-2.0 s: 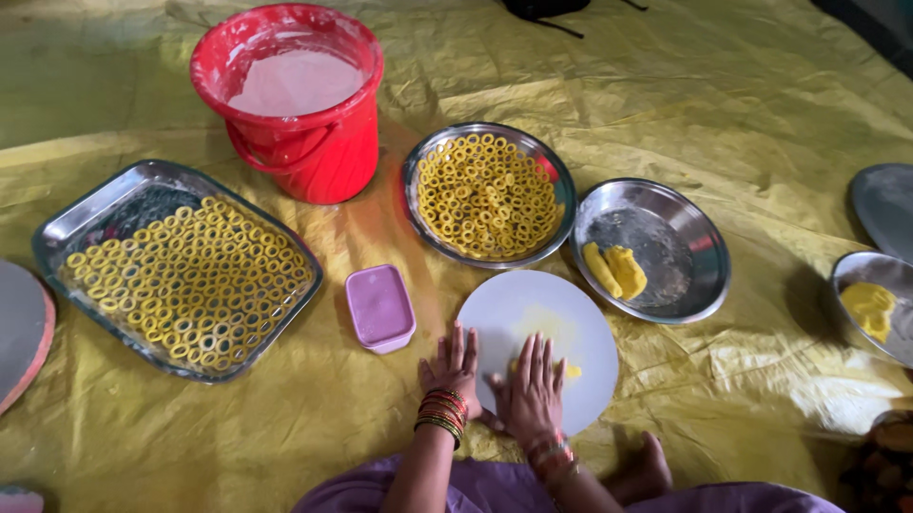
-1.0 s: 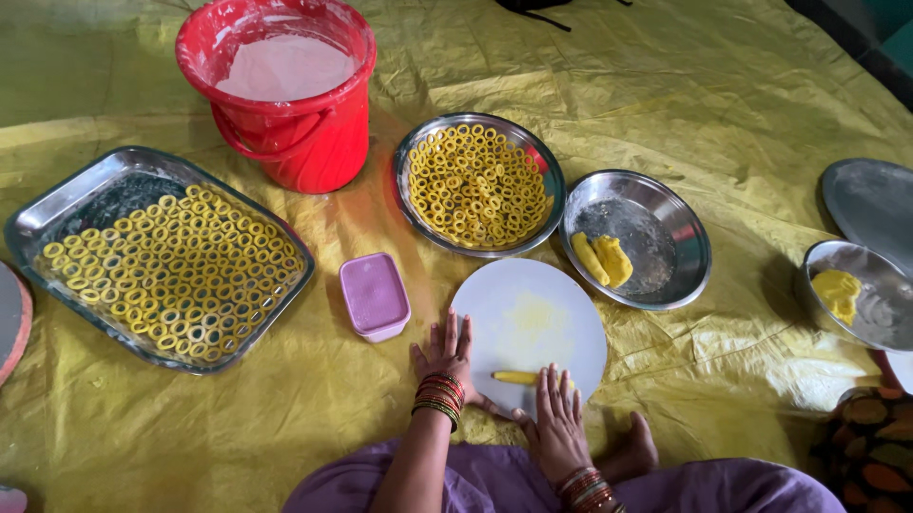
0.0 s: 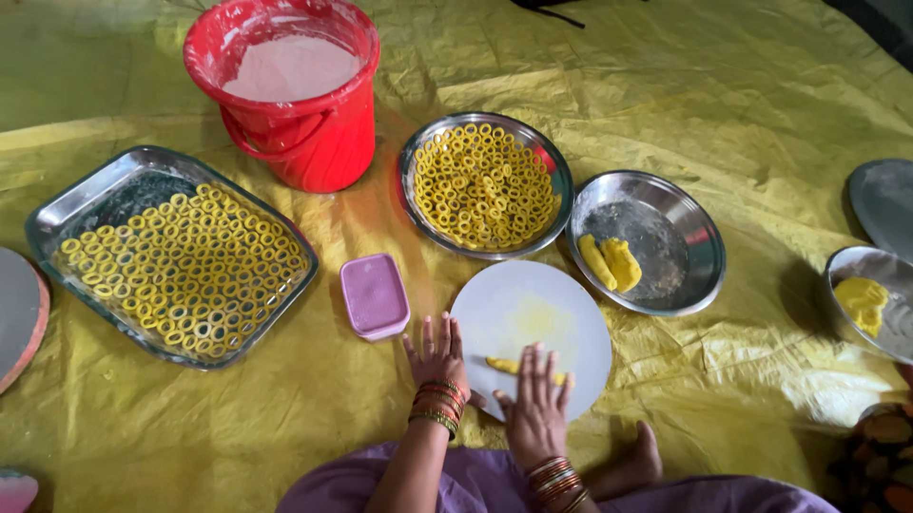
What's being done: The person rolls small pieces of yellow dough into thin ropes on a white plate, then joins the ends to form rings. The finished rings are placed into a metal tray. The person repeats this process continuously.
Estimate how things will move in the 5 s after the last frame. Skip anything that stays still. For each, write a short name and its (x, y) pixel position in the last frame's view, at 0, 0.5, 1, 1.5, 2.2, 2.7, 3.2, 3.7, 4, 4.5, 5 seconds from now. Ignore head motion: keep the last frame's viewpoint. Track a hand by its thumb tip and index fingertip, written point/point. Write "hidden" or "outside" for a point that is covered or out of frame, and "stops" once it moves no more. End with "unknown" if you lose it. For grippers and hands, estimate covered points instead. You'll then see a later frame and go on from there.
yellow dough rope: (522, 370) (540, 306) (527, 369) (542, 316) (512, 347) (511, 349) (508, 329) (503, 378) (495, 387) (537, 370) (525, 367)
left hand: (468, 391)/(452, 315) (454, 357)/(449, 315) (454, 350)/(446, 317) (452, 331)/(451, 309) (461, 338)/(456, 316) (462, 335)/(456, 317) (453, 329)/(453, 315) (450, 327)/(454, 312) (456, 336)/(460, 320) (532, 385)/(531, 362) (517, 362)/(519, 349)
right hand: (495, 389)/(527, 346) (505, 246)/(550, 220) (467, 390)/(505, 343) (496, 277)/(551, 251) (518, 346)/(562, 318) (512, 353)/(559, 320) (508, 304)/(554, 276) (484, 386)/(513, 347) (512, 401)/(519, 373) (547, 375)/(549, 364) (522, 393)/(537, 350)

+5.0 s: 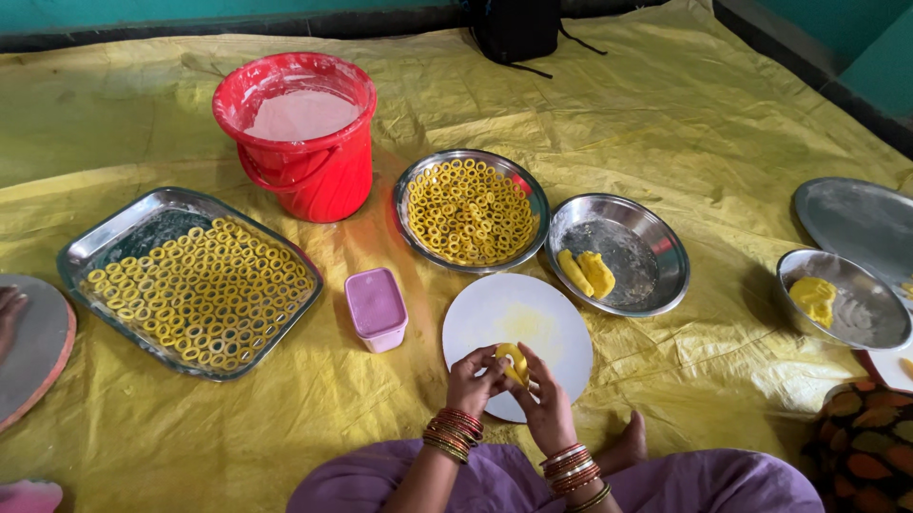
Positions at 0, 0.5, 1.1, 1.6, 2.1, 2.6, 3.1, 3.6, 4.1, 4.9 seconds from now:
yellow dough rope: (512, 362) (516, 345) (517, 312) (519, 336) (507, 348) (542, 298) (512, 308) (505, 355) (520, 326) (506, 346)
left hand: (505, 358)/(507, 348) (461, 357)/(447, 331) (451, 361)/(445, 340) (452, 361)/(446, 336) (458, 377)/(444, 335) (451, 368)/(440, 332) (458, 383)/(440, 333) (451, 367)/(440, 327) (461, 386)/(439, 331) (453, 372)/(441, 329)
right hand: (510, 383)/(522, 344) (525, 361)/(529, 330) (496, 306)/(539, 278) (471, 347)/(512, 320) (500, 358)/(533, 326) (507, 275)/(543, 255) (496, 299)/(532, 274) (465, 375)/(498, 337) (500, 337)/(548, 316) (482, 380)/(527, 352)

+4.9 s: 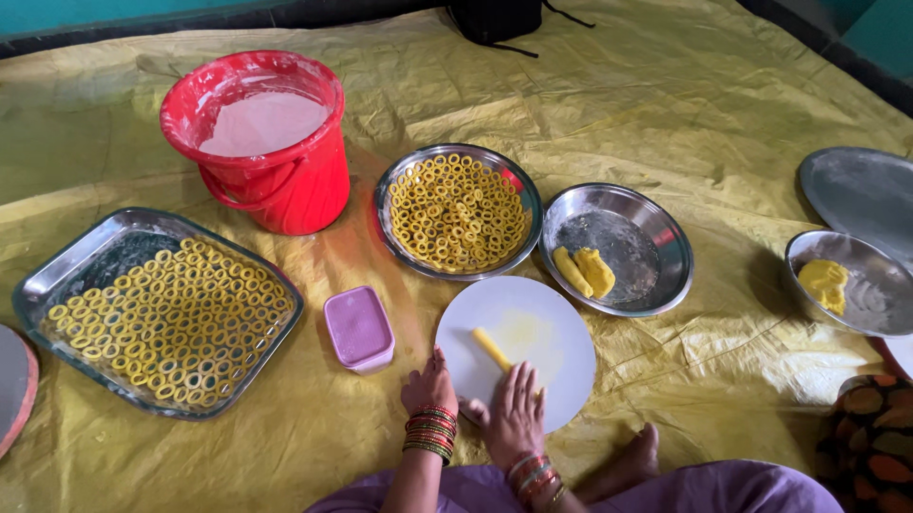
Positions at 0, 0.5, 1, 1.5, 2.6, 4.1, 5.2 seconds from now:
yellow dough rope: (501, 358) (529, 326) (498, 379) (514, 351) (455, 361) (522, 375) hidden
left hand: (448, 386)/(432, 342) (458, 399)/(432, 344) (453, 386)/(433, 342) (453, 395)/(431, 343) (437, 337)/(441, 333) (464, 400)/(437, 340) (445, 388)/(436, 345)
right hand: (477, 396)/(523, 362) (530, 333)/(578, 312) (456, 384)/(480, 345) (482, 333)/(523, 309) (548, 357)/(553, 335) (479, 398)/(510, 356) (493, 305)/(534, 280)

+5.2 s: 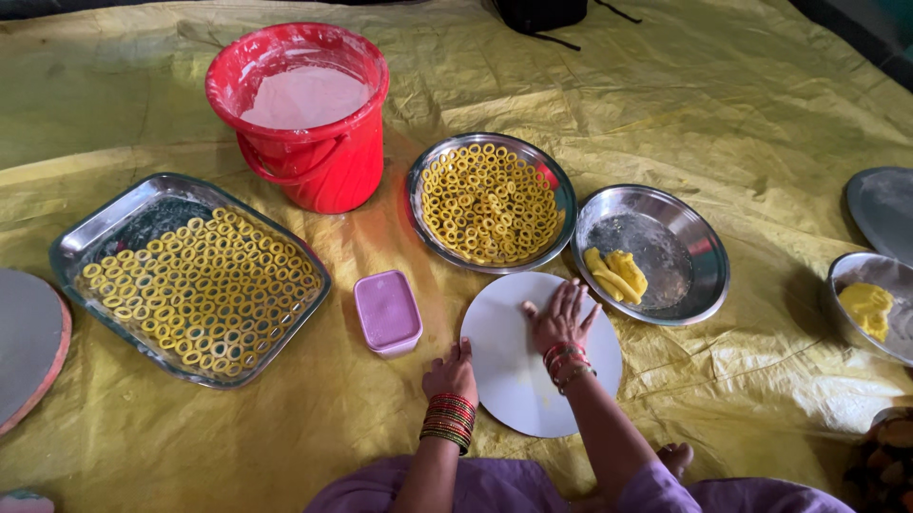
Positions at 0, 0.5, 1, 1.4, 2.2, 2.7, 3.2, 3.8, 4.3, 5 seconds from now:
yellow dough rope: hidden (555, 364) (522, 387) (544, 328) (550, 331) (550, 342) (547, 341) (526, 377) (499, 369) (547, 363)
left hand: (467, 380)/(461, 336) (469, 337)/(461, 323) (471, 338)/(461, 323) (470, 339)/(461, 325) (475, 344)/(465, 330) (480, 350)/(470, 337) (507, 364)/(505, 334) (535, 383)/(528, 373) (504, 352)/(503, 339) (499, 344)/(496, 334)
right hand: (523, 301)/(566, 278) (488, 350)/(533, 316) (462, 424)/(503, 376) (535, 317)/(580, 293) (557, 331)/(601, 311) (553, 346)/(596, 325) (558, 357)/(561, 348) (540, 377)/(534, 375) (533, 371)/(530, 346) (628, 277)/(626, 256)

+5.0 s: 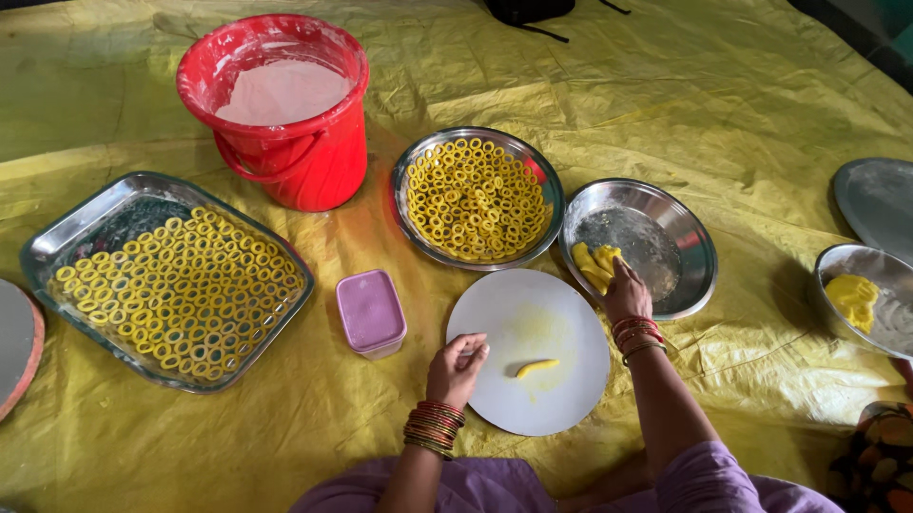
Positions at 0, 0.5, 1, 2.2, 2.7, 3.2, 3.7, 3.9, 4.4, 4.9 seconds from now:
yellow dough rope: (536, 366) (534, 368) (525, 330) hidden (533, 363) (524, 327) (532, 356) (530, 355) (525, 352) (522, 372)
left hand: (488, 347)/(485, 336) (463, 385)/(452, 346) (458, 381)/(452, 344) (457, 371)/(452, 347) (471, 362)/(460, 344) (465, 357)/(459, 341) (466, 351)/(458, 334) (461, 352)/(455, 336) (467, 352)/(462, 337) (459, 350)/(454, 335)
right hand: (619, 276)/(616, 255) (525, 437)/(539, 368) (503, 351)/(534, 300) (486, 399)/(498, 338) (500, 424)/(520, 364) (489, 337)/(526, 296) (498, 397)/(503, 343) (475, 323)/(506, 278) (481, 393)/(492, 338) (498, 429)/(508, 372)

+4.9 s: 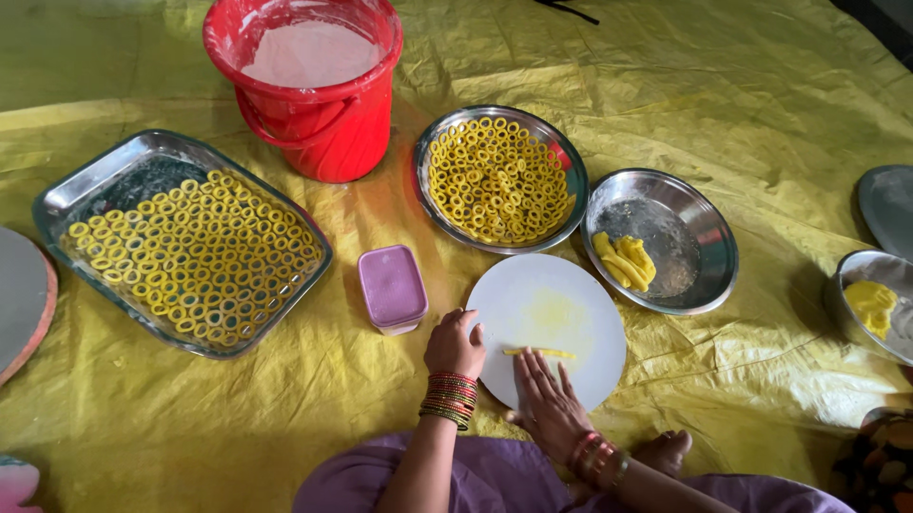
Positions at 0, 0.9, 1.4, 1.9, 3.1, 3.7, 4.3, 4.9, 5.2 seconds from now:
yellow dough rope: (539, 352) (535, 343) (539, 332) (537, 302) (551, 355) (541, 318) (537, 336) (542, 344) (542, 318)
right hand: (511, 406)/(523, 351) (511, 392)/(535, 335) (525, 362)/(557, 315) (529, 297)/(563, 256) (578, 395)/(607, 341) (538, 336)/(567, 288) (521, 366)/(546, 315) (526, 382)/(554, 329) (525, 328)/(559, 286)

